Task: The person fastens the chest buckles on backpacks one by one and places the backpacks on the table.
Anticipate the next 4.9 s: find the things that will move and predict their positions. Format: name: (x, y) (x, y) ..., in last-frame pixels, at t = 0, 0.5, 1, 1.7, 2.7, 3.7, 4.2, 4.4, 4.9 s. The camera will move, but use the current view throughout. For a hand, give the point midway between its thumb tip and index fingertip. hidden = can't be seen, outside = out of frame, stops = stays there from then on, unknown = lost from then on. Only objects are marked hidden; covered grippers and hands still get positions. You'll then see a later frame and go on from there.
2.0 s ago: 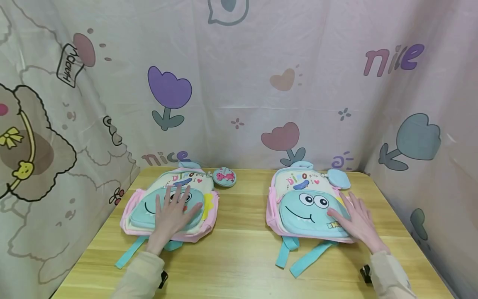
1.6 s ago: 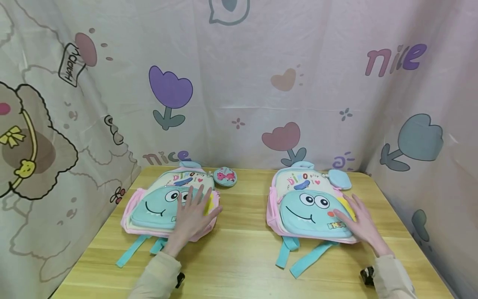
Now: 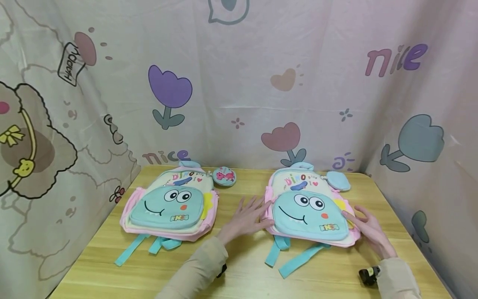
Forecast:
pink and teal dinosaur backpack: (308, 206) (306, 206) (305, 202) (302, 195) (304, 178) (279, 189) (270, 193) (267, 193) (264, 197)
left hand: (269, 213) (266, 213) (268, 212) (273, 208) (275, 181) (265, 164) (252, 161) (247, 162) (237, 166)
right hand: (350, 211) (345, 210) (349, 202) (340, 184) (319, 146) (280, 158) (269, 179) (268, 186) (279, 205)

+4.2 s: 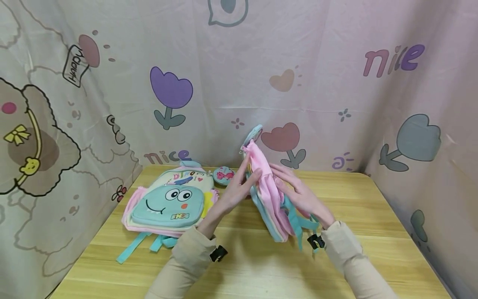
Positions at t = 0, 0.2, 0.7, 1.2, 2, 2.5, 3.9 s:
pink and teal dinosaur backpack: (269, 191) (266, 192) (263, 196) (269, 196) (294, 204) (302, 206) (302, 205)
left hand: (250, 160) (246, 161) (236, 165) (236, 177) (256, 195) (271, 202) (300, 212)
right hand: (267, 177) (267, 185) (278, 204) (293, 208) (310, 215) (316, 218) (319, 216)

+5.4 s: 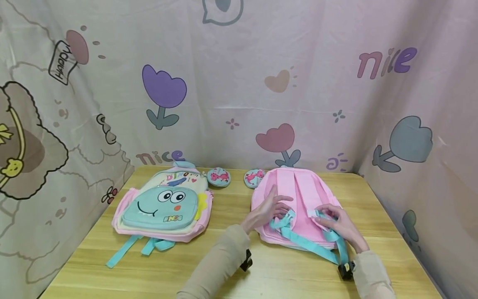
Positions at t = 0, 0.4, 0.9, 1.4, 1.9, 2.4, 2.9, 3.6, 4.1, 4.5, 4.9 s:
left hand: (283, 195) (290, 214) (294, 216) (293, 213) (294, 214) (297, 214) (299, 214) (295, 213) (282, 208) (261, 208) (239, 206)
right hand: (313, 217) (313, 217) (312, 215) (309, 214) (308, 215) (306, 216) (305, 217) (308, 215) (307, 202) (293, 198) (272, 203)

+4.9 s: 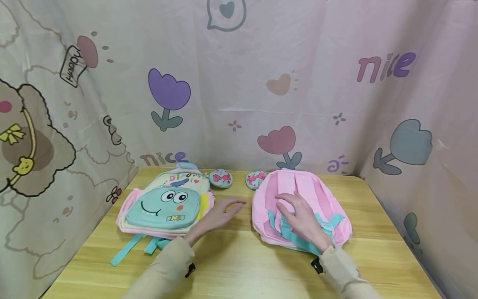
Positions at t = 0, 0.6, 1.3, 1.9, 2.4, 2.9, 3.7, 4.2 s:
pink and teal dinosaur backpack: (167, 205) (167, 205) (167, 205) (167, 205) (167, 205) (169, 205) (176, 203) (181, 201)
left hand: (241, 206) (206, 208) (180, 209) (157, 208) (144, 210) (144, 211) (152, 209) (155, 206)
right hand: (273, 203) (243, 210) (212, 215) (201, 219) (199, 220) (198, 222) (202, 215) (205, 209)

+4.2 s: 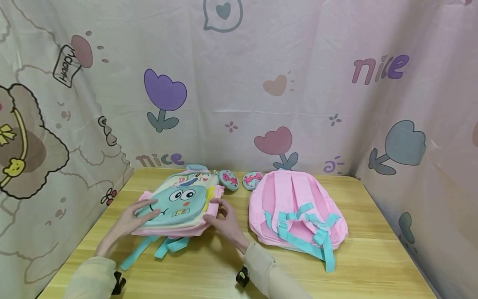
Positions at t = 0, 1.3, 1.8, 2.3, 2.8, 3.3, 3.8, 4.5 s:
pink and teal dinosaur backpack: (177, 202) (191, 191) (196, 185) (200, 183) (196, 183) (190, 184) (181, 184) (173, 185)
left hand: (151, 208) (175, 190) (181, 177) (178, 168) (172, 159) (164, 153) (154, 154) (149, 160)
right hand: (201, 211) (202, 185) (198, 172) (191, 163) (186, 161) (177, 159) (169, 164) (175, 184)

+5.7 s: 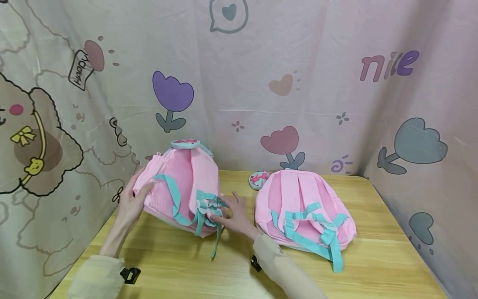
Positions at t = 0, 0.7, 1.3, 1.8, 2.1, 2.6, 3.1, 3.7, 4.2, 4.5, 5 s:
pink and teal dinosaur backpack: (181, 189) (191, 197) (200, 205) (203, 208) stops
left hand: (142, 176) (147, 190) (156, 203) (163, 203) (186, 202) (202, 206) (199, 202) (193, 204) (197, 211) stops
right hand: (209, 209) (217, 213) (217, 215) (219, 214) (220, 213) (221, 215) (222, 214) (217, 216) (211, 217) (213, 217) (214, 209)

